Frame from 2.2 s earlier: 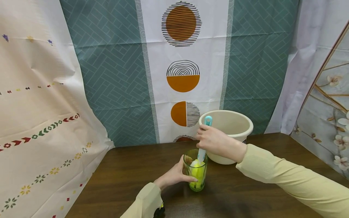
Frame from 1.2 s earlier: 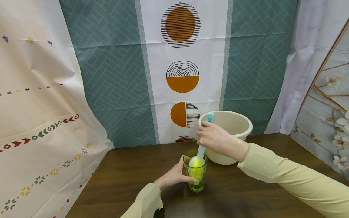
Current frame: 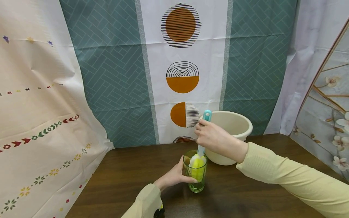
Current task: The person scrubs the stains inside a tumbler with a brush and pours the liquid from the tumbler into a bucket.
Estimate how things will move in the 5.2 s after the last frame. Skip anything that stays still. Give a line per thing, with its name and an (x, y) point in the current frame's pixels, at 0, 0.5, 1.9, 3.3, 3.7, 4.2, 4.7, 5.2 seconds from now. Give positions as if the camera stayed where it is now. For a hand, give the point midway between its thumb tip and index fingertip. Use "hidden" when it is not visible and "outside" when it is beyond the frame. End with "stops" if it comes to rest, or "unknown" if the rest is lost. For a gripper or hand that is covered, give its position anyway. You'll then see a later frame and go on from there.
yellow sponge brush with teal handle: (202, 146) (203, 145) (203, 143) (202, 140) (203, 137) stops
right hand: (203, 139) (203, 138) (204, 135) (203, 132) (206, 131) stops

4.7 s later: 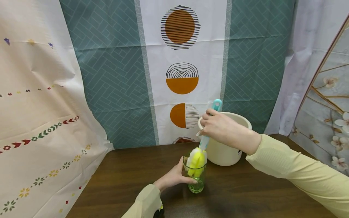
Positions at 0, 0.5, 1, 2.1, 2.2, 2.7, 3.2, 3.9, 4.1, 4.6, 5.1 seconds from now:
yellow sponge brush with teal handle: (206, 139) (205, 138) (205, 134) (210, 135) (210, 135) (212, 135) (218, 134) (228, 138) (230, 139) (233, 148) (235, 146)
right hand: (205, 134) (206, 133) (207, 129) (213, 130) (214, 130) (215, 130) (222, 131) (236, 137) (238, 139) (241, 150) (248, 150)

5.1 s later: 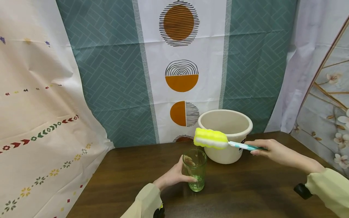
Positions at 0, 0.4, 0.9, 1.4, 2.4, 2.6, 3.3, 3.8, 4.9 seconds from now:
yellow sponge brush with teal handle: (236, 145) (250, 144) (261, 160) (259, 172) (257, 178) stops
right hand: (249, 149) (263, 150) (273, 163) (270, 172) (266, 179) (265, 178) (265, 178) (260, 152) (252, 118)

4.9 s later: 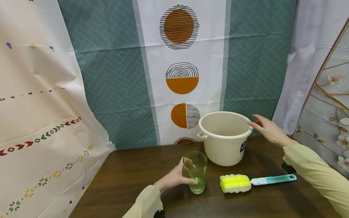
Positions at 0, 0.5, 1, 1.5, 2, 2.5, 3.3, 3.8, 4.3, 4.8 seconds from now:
green glass tumbler: (196, 173) (196, 173) (196, 173) (191, 162) (184, 146) (185, 132) (195, 113) (193, 114) (201, 113) (201, 113)
left hand: (191, 172) (191, 172) (192, 172) (187, 163) (181, 143) (183, 128) (190, 115) (197, 114) (206, 110) (206, 111)
right hand: (252, 119) (247, 121) stops

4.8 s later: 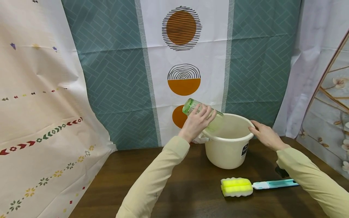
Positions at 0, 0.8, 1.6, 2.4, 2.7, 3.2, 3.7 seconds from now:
green glass tumbler: (203, 115) (192, 113) (189, 134) (197, 166) (197, 169) (199, 174) (198, 174)
left hand: (208, 112) (190, 113) (185, 131) (193, 164) (194, 168) (195, 173) (193, 173)

